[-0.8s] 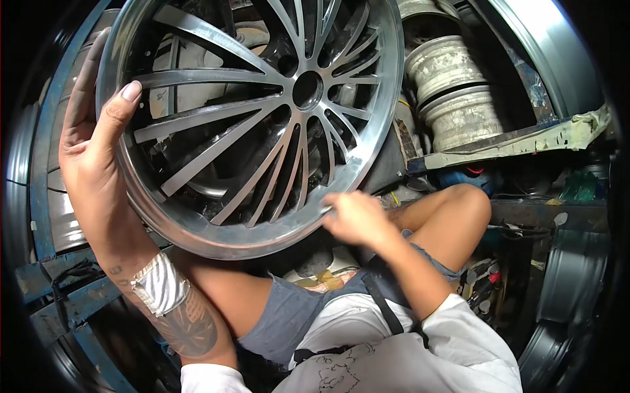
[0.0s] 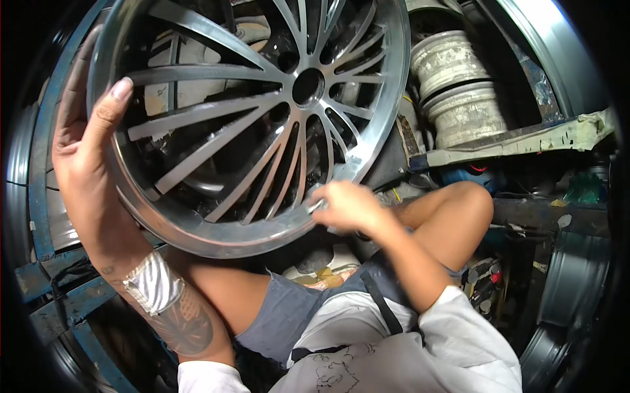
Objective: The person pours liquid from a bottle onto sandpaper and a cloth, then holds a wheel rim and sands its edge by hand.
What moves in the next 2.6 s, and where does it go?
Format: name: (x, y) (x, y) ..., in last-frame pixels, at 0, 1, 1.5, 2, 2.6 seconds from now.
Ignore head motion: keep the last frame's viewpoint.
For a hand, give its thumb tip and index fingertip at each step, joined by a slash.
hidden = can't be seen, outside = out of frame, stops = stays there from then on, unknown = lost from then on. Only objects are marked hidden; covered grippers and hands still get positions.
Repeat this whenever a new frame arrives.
silver multi-spoke wheel rim: (285, 91) (265, 97) (288, 84) (263, 97) (242, 108)
small folded gray sandpaper: (316, 205) (356, 216) (321, 216) (330, 195) (313, 209)
left hand: (126, 78)/(106, 44) (77, 138)/(81, 120) (116, 67)/(100, 29) (112, 73)/(104, 44) (123, 78)/(99, 29)
right hand: (320, 215)/(315, 206) (372, 224)/(356, 214) (332, 226)/(319, 207) (337, 206)/(332, 193) (325, 216)/(323, 209)

